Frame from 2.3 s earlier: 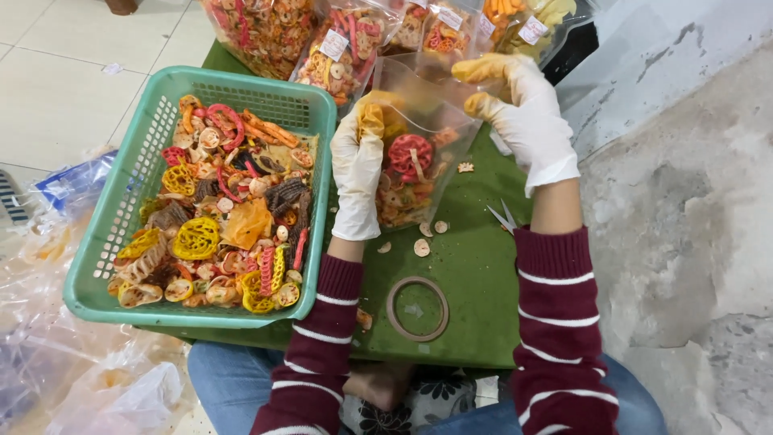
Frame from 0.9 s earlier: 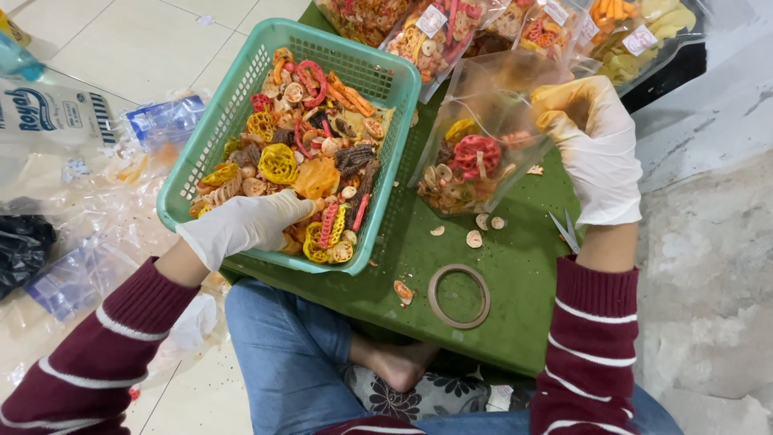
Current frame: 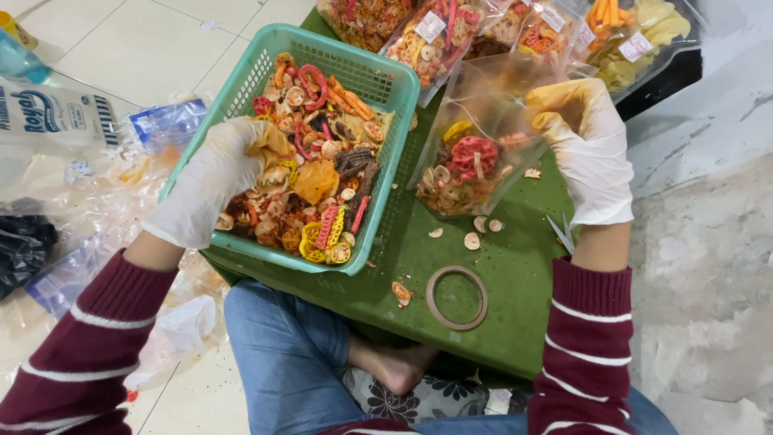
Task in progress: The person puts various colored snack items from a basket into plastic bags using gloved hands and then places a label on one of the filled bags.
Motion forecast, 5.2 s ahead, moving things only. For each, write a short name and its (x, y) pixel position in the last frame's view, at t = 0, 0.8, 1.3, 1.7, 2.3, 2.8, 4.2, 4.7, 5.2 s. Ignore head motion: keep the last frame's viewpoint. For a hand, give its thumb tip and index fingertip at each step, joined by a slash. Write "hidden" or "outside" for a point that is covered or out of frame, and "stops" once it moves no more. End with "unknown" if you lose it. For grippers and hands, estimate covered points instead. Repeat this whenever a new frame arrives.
clear zip bag of mixed snacks: (478, 139) (480, 155) (485, 154) (502, 138) (502, 138) (504, 137) (526, 106) (504, 113) (511, 118)
handful of mixed snacks: (273, 157) (538, 26) (515, 86) hidden hidden hidden hidden hidden hidden
left hand: (281, 159)/(280, 140) (509, 31)/(528, 5) (503, 72)/(524, 73) (492, 92)/(532, 38) (492, 88)/(506, 82) (500, 71)/(501, 64) (476, 108)/(487, 90) (458, 120)/(457, 113) (462, 126)/(463, 122)
right hand: (539, 115)/(547, 101) (550, 114)/(548, 95) (551, 117)/(545, 96) (575, 116)/(566, 105) (578, 115)/(570, 104) (564, 116)/(616, 72) (542, 144)/(549, 130) (517, 153)/(527, 153) (523, 158)/(531, 155)

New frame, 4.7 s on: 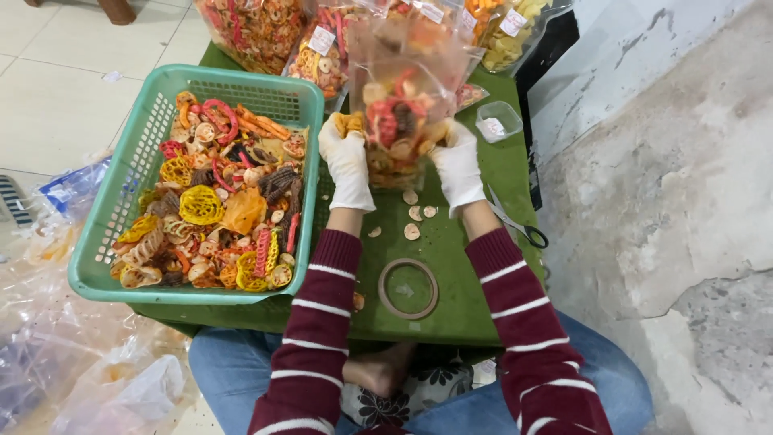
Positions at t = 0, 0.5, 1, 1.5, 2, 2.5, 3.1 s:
left hand: (365, 121)/(362, 115) (367, 126)/(367, 123) (368, 128)/(358, 120) (409, 158)/(381, 104) (406, 168)/(368, 106) (418, 162)/(383, 105) (392, 151)/(375, 112)
right hand: (423, 141)/(430, 139) (429, 144)/(433, 140) (431, 138)/(436, 136) (391, 160)/(408, 128) (384, 168)/(401, 127) (393, 175)/(407, 132) (388, 143)/(401, 111)

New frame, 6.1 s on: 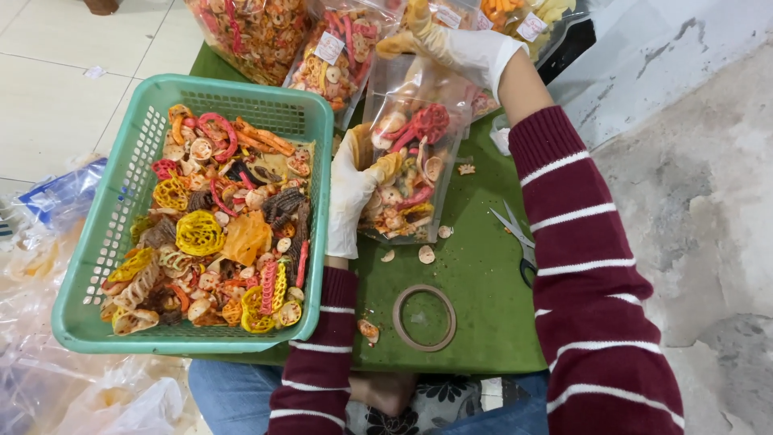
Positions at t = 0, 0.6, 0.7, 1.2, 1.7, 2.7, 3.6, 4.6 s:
clear zip bag of mixed snacks: (411, 155) (415, 160) (419, 163) (428, 168) (419, 175) (413, 181) (416, 182) (416, 162)
left hand: (398, 155)/(384, 128) (399, 154)/(386, 130) (398, 153)/(386, 132) (402, 153)/(388, 130) (405, 150)/(401, 136) (372, 144)/(376, 160) (373, 139)/(371, 160) (378, 137)/(388, 124)
right hand: (472, 54)/(392, 56) (459, 55)/(397, 57) (481, 56)/(406, 57) (456, 34)/(474, 9) (450, 129)/(459, 133) (429, 108)/(432, 108) (454, 61)/(403, 80) (470, 108)/(467, 89)

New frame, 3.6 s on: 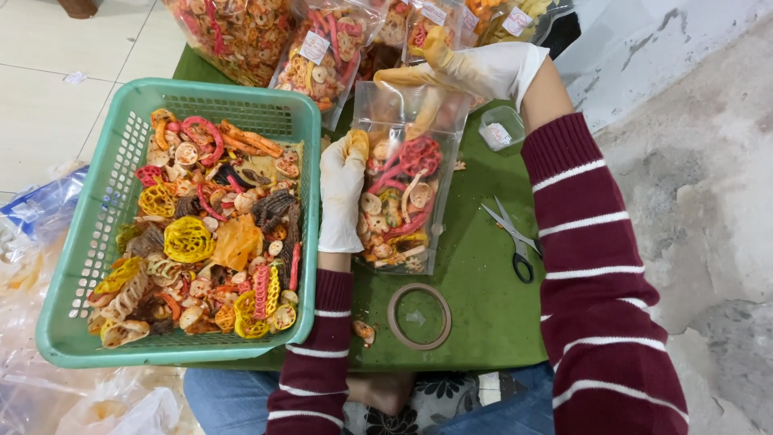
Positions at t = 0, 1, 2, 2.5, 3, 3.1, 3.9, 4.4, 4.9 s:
clear zip bag of mixed snacks: (403, 179) (403, 159) (399, 143) (385, 146) (384, 145) (386, 146) (397, 146) (403, 151) (403, 149)
left hand: (359, 137)/(358, 158) (364, 135)/(374, 122) (351, 149)/(361, 127) (348, 144)/(357, 127) (352, 141)/(357, 127) (351, 141)/(358, 126) (361, 138)/(366, 125) (407, 153)/(380, 128) (409, 126)/(391, 104)
right hand: (436, 56)/(387, 78) (454, 103)/(450, 85) (466, 115)/(426, 45) (432, 133)/(401, 94) (414, 119)/(418, 118) (417, 119)/(407, 109) (415, 169)/(442, 91) (420, 135)/(476, 86) (416, 123)/(433, 93)

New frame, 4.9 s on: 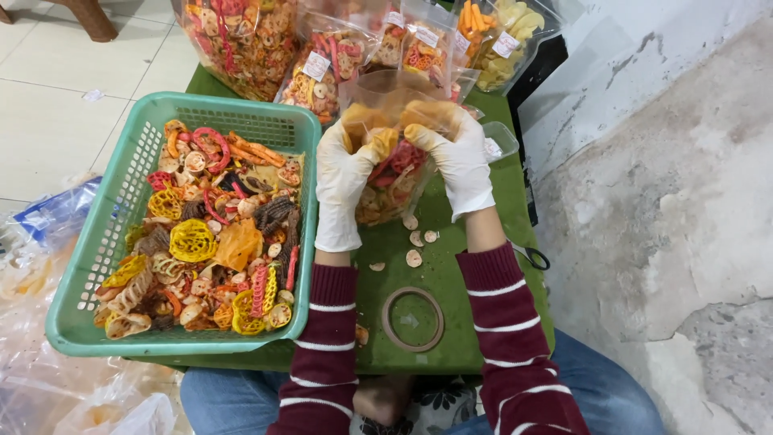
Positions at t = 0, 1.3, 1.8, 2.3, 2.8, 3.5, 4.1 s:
clear zip bag of mixed snacks: (393, 151) (406, 149) (408, 165) (401, 169) stops
left hand: (398, 130)/(381, 111) (382, 125)/(384, 116) (380, 125)/(397, 127) (362, 143)/(367, 114) (361, 135)/(366, 119) (354, 135)/(360, 117) (367, 136)/(365, 118)
right hand: (403, 126)/(418, 100) (420, 122)/(426, 108) (429, 124)/(439, 108) (414, 133)/(432, 119) (405, 127)/(406, 82) (420, 111)/(467, 15) (401, 127)/(413, 113)

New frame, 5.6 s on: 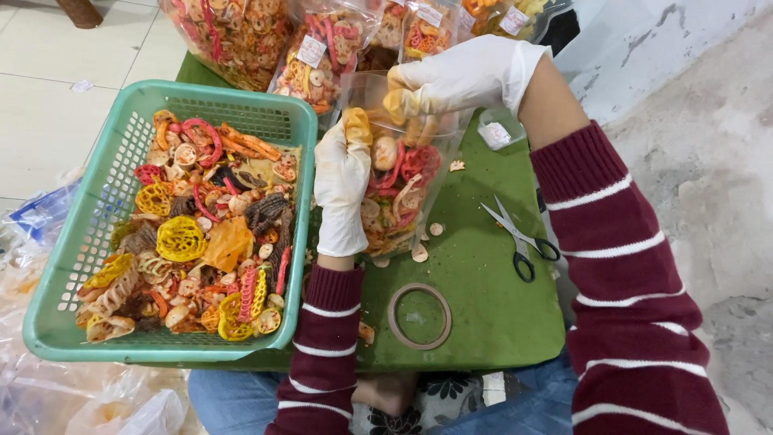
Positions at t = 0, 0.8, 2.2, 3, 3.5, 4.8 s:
left hand: (354, 120)/(366, 119) (360, 115)/(364, 117) (346, 123)/(361, 127) (363, 130)/(371, 131) (378, 127)/(380, 122) (389, 132)/(389, 117)
right hand: (403, 99)/(410, 93) (419, 108)/(407, 101) (410, 119)/(406, 108) (439, 125)/(487, 72) (419, 133)/(426, 123) (415, 121)/(431, 106)

